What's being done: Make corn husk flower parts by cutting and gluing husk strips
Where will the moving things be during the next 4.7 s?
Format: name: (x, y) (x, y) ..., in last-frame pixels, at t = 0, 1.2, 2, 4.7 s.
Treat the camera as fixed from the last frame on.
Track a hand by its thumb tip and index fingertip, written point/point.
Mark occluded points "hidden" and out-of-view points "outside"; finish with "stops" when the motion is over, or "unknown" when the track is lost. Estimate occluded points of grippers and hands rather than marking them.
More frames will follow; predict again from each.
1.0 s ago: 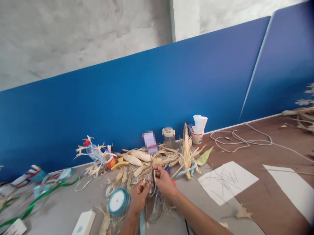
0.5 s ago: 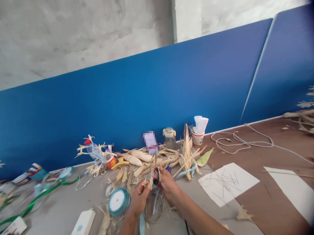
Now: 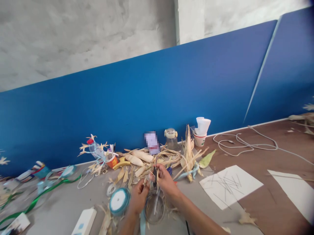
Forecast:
black-handled scissors: (156, 175) (155, 176) (153, 186) (144, 193)
small corn husk piece: (147, 181) (141, 180) (138, 178) hidden
narrow corn husk strip: (158, 178) (156, 180) (156, 187) (148, 195)
left hand: (151, 182)/(148, 189) (144, 178)/(143, 182) (141, 178)/(140, 182) unknown
right hand: (150, 176)/(153, 167) (149, 179)/(151, 172) (154, 195)/(154, 191) (147, 202)/(142, 197)

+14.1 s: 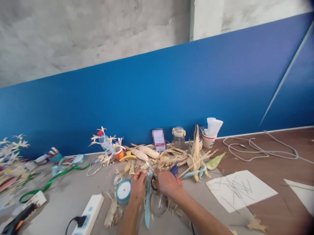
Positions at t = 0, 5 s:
right hand: (157, 181)/(156, 175) (156, 187)/(147, 180)

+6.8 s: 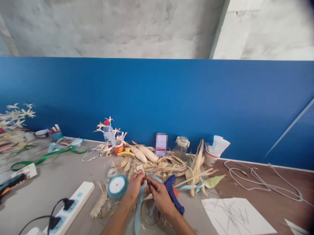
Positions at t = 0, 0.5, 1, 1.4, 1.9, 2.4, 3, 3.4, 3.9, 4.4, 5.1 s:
black-handled scissors: (149, 185) (149, 184) (148, 185) (148, 185) (148, 185) (151, 180) (148, 184) (147, 186) (147, 187) (147, 192) (147, 192)
right hand: (147, 183)/(140, 177) (147, 181)/(142, 179) (146, 186)/(142, 177) (147, 186)/(142, 176) (147, 184)/(141, 176) (153, 183)/(147, 176) (151, 185)/(149, 181) (151, 181)/(149, 182) (148, 184)/(148, 181) (152, 175)/(148, 174) (152, 171)/(153, 172)

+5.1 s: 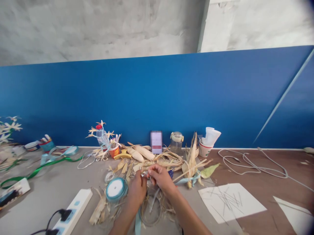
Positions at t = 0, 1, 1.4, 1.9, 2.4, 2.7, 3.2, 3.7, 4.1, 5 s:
left hand: (144, 175)/(145, 176) (146, 175)/(148, 175) (148, 173)/(148, 177) (151, 176)/(150, 175) (152, 177)/(151, 178) (153, 177)/(150, 181) (150, 175)/(147, 178) (150, 176)/(148, 179) stops
right hand: (148, 170)/(149, 171) (149, 170)/(149, 174) (151, 169)/(150, 168) (154, 167)/(150, 164) (153, 170)/(150, 165) (152, 169)/(150, 166) (156, 167)/(154, 163) (152, 174)/(151, 175) (152, 173)/(152, 175) (159, 165)/(156, 173)

